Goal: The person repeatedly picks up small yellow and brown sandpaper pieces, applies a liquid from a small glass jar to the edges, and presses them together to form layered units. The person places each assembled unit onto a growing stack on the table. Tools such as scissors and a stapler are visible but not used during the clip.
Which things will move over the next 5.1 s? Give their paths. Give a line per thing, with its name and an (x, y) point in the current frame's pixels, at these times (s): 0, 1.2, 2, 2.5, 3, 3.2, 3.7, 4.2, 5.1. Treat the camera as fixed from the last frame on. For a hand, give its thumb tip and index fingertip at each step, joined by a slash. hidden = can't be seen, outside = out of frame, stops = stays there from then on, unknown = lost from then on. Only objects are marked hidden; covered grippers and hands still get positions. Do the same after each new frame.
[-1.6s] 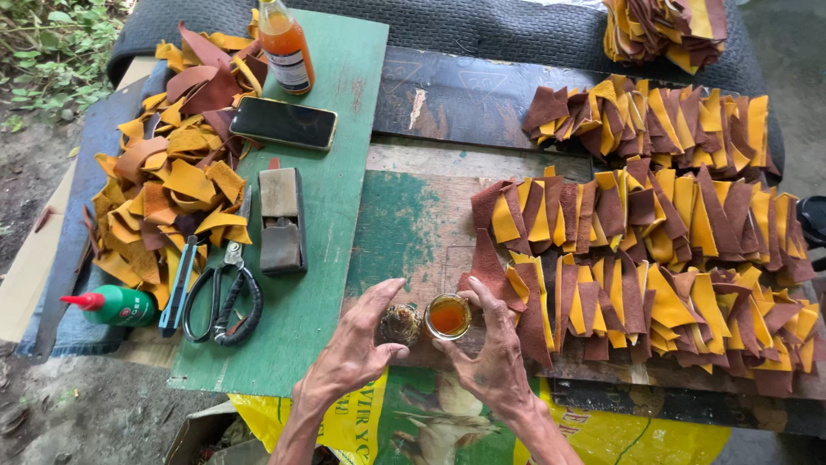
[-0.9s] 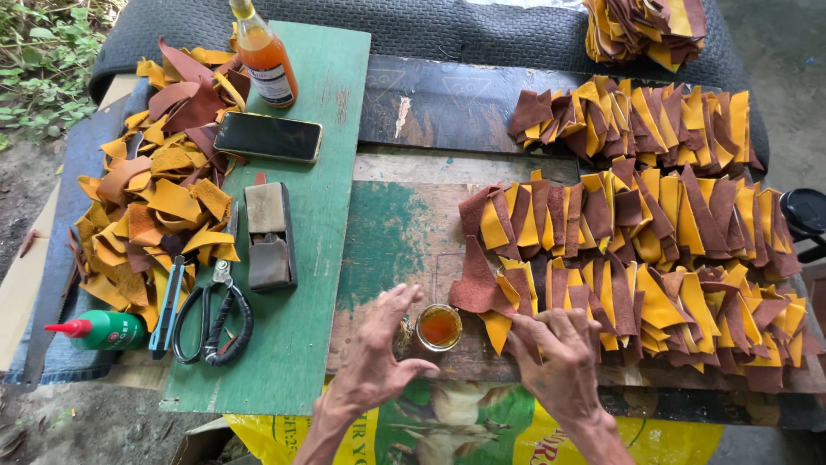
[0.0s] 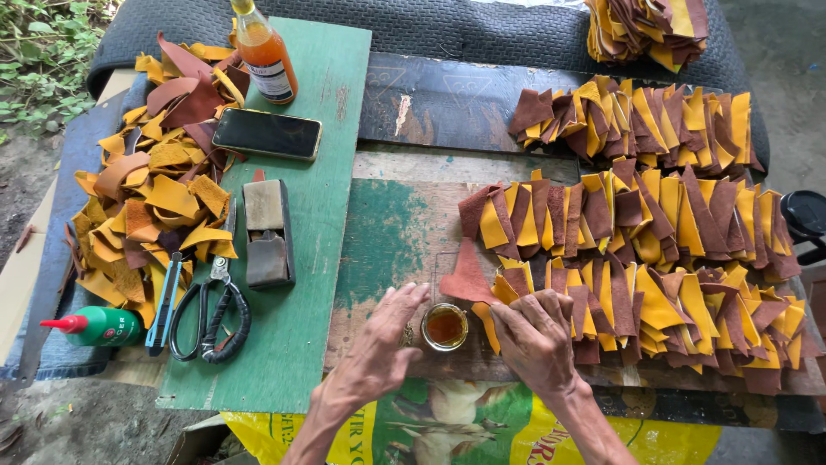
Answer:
brown triangular leather piece: (466, 278) (358, 312) (363, 314) (402, 361) (414, 362) (406, 350) (398, 327) (387, 313) (410, 337)
left hand: (417, 354)/(427, 286) (381, 324)/(372, 281) (383, 330)/(379, 286) (412, 381)/(423, 313) (425, 383)/(436, 313) (420, 371)/(430, 305) (411, 346)/(411, 281) (401, 329)/(392, 269) (413, 359)/(425, 292)
right hand: (493, 309)/(495, 307) (474, 354)/(437, 334) (478, 356)/(440, 341) (456, 344)/(452, 300) (457, 351)/(452, 293) (456, 366)/(445, 309) (450, 390)/(437, 332) (458, 414)/(445, 367) (465, 382)/(449, 323)

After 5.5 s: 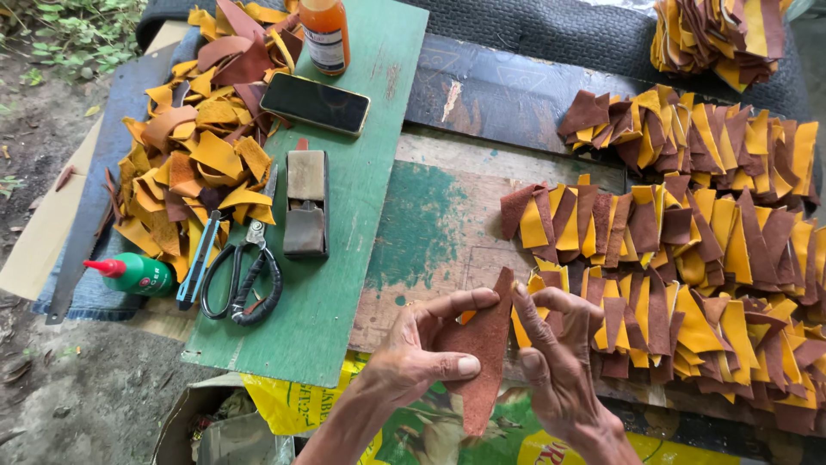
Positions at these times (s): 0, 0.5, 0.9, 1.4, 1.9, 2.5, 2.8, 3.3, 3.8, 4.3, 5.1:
brown triangular leather piece: (480, 346) (410, 200) (483, 149) (539, 110) (526, 107) stops
yellow triangular leather piece: (529, 304) (529, 304) (529, 304) (529, 304) (529, 304) (529, 304) (532, 292) (540, 254) (519, 316) (513, 306) (491, 265)
left hand: (474, 368)/(493, 297) (405, 210)/(404, 163) (474, 161)/(476, 134) (531, 119)/(536, 98) (536, 92)/(525, 61) (456, 158)/(446, 127) (486, 202)/(485, 179) (541, 246)/(545, 229) (521, 338)/(533, 274) (516, 320)/(524, 260) (500, 287)/(490, 224)
right hand: (530, 343)/(522, 282) (513, 354)/(492, 327) (510, 357)/(492, 337) (496, 343)/(503, 311) (501, 357)/(496, 338) (551, 291)/(578, 230) (557, 273)/(608, 215) (558, 299)/(634, 272) (556, 316)/(570, 255) (548, 340)/(549, 279) (515, 377)/(522, 329)

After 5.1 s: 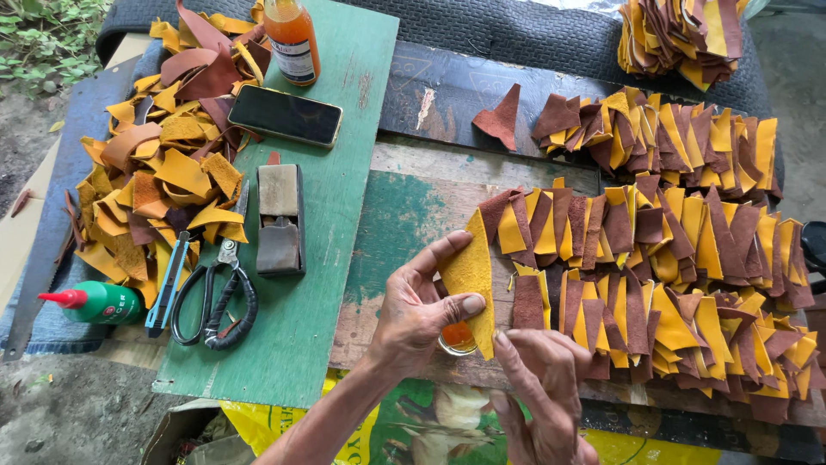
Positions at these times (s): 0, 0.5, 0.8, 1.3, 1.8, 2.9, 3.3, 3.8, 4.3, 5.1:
yellow triangular leather piece: (471, 278) (479, 287) (499, 320) (500, 313) (449, 146) (514, 116) stops
left hand: (479, 302)/(468, 237) (485, 313)/(482, 247) (498, 341)/(512, 274) (498, 336)/(515, 271) (454, 157)/(443, 110) (499, 121)/(500, 120) (498, 128)/(507, 122) (495, 132)/(507, 113) (534, 387)/(539, 358) (529, 369)/(550, 335)
right hand: (497, 392)/(502, 343) (522, 365)/(510, 302) (544, 319)/(542, 260) (543, 310)/(544, 251) (490, 371)/(477, 346) (470, 358)/(479, 318) (485, 365)/(482, 350) (509, 370)/(492, 354) (583, 347)/(611, 293) (600, 352)/(600, 292)

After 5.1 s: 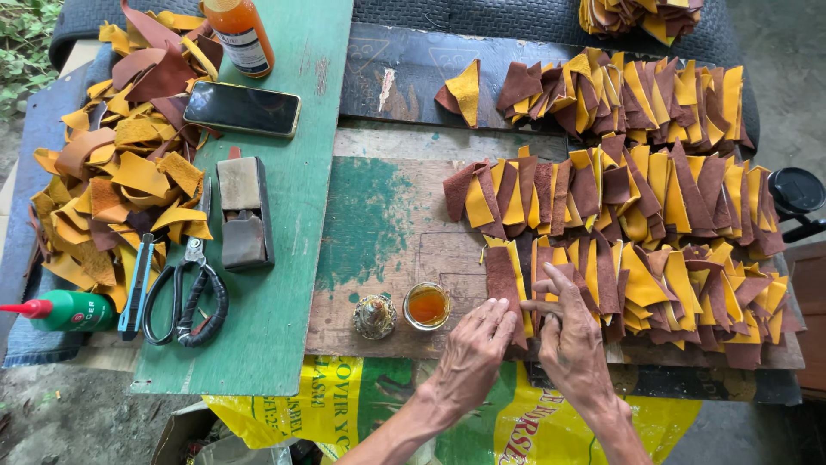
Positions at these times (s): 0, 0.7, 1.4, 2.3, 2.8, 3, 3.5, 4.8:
brown leather strip: (502, 284) (474, 391) (496, 384) (491, 340) (489, 372) (491, 372) (465, 341) (467, 348)
left hand: (491, 343)/(509, 308) (475, 379)/(453, 345) (489, 417)/(485, 336) (461, 376)/(465, 318) (486, 417)/(485, 333) (489, 418)/(490, 333) (460, 373)/(453, 300) (453, 373)/(454, 303)
right hand: (555, 320)/(550, 262) (544, 312)/(547, 261) (531, 371)/(535, 320) (503, 376)/(591, 305) (516, 370)/(522, 306) (519, 366)/(522, 305) (489, 427)/(479, 359) (488, 384)/(475, 365)

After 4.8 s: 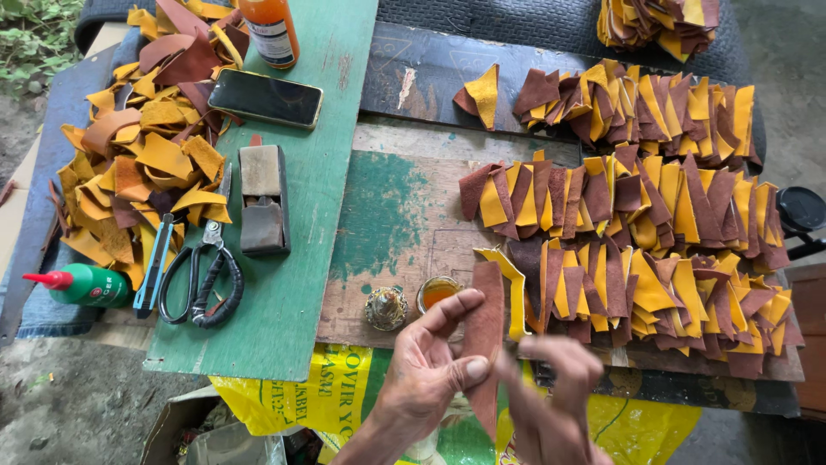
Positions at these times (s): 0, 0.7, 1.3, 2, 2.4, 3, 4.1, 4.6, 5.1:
brown leather strip: (484, 342) (500, 362) (477, 261) (492, 77) (496, 98) (497, 94) (479, 98) stops
yellow leather strip: (515, 289) (515, 289) (515, 289) (515, 289) (515, 289) (515, 289) (517, 280) (398, 297) (389, 344)
left hand: (479, 362)/(477, 295) (490, 397)/(501, 320) (493, 289)/(472, 222) (488, 87)/(491, 48) (487, 101)/(494, 77) (485, 103)/(488, 103) (512, 329)/(543, 306) (393, 293)/(377, 274) (387, 334)/(378, 290)
right hand: (508, 377)/(499, 356) (536, 327)/(538, 284) (502, 359)/(502, 309) (600, 280)/(610, 240) (590, 308)/(602, 276) (573, 289)/(590, 246) (543, 266)/(568, 213) (474, 331)/(440, 321) (447, 341)/(432, 255)

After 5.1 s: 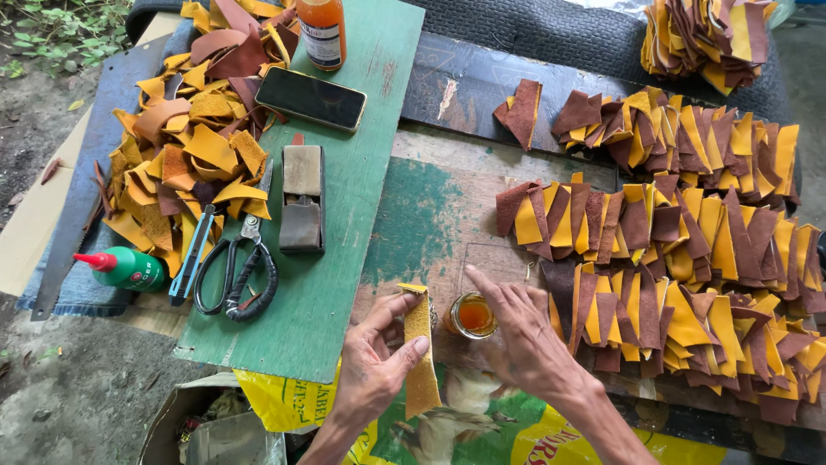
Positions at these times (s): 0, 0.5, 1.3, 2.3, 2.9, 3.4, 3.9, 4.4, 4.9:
yellow leather strip: (418, 349) (424, 352) (436, 337) (468, 369) (474, 370) (472, 369) (468, 366) (462, 357) (457, 341)
small glass jar: (472, 316) (484, 303) (485, 301) (498, 301) stops
left hand: (427, 340)/(419, 296) (432, 348)/(426, 293) (438, 358)/(443, 296) (476, 383)/(479, 296) (482, 385)/(481, 296) (483, 377)/(478, 289) (480, 368)/(473, 283) (476, 357)/(462, 273) (467, 357)/(450, 273)
right hand: (482, 351)/(476, 266) (521, 333)/(480, 298) (514, 332)/(496, 320) (492, 365)/(501, 302) (504, 372)/(495, 304) (495, 367)/(494, 308) (501, 368)/(491, 315) (534, 350)/(515, 332) (512, 350)/(498, 326)

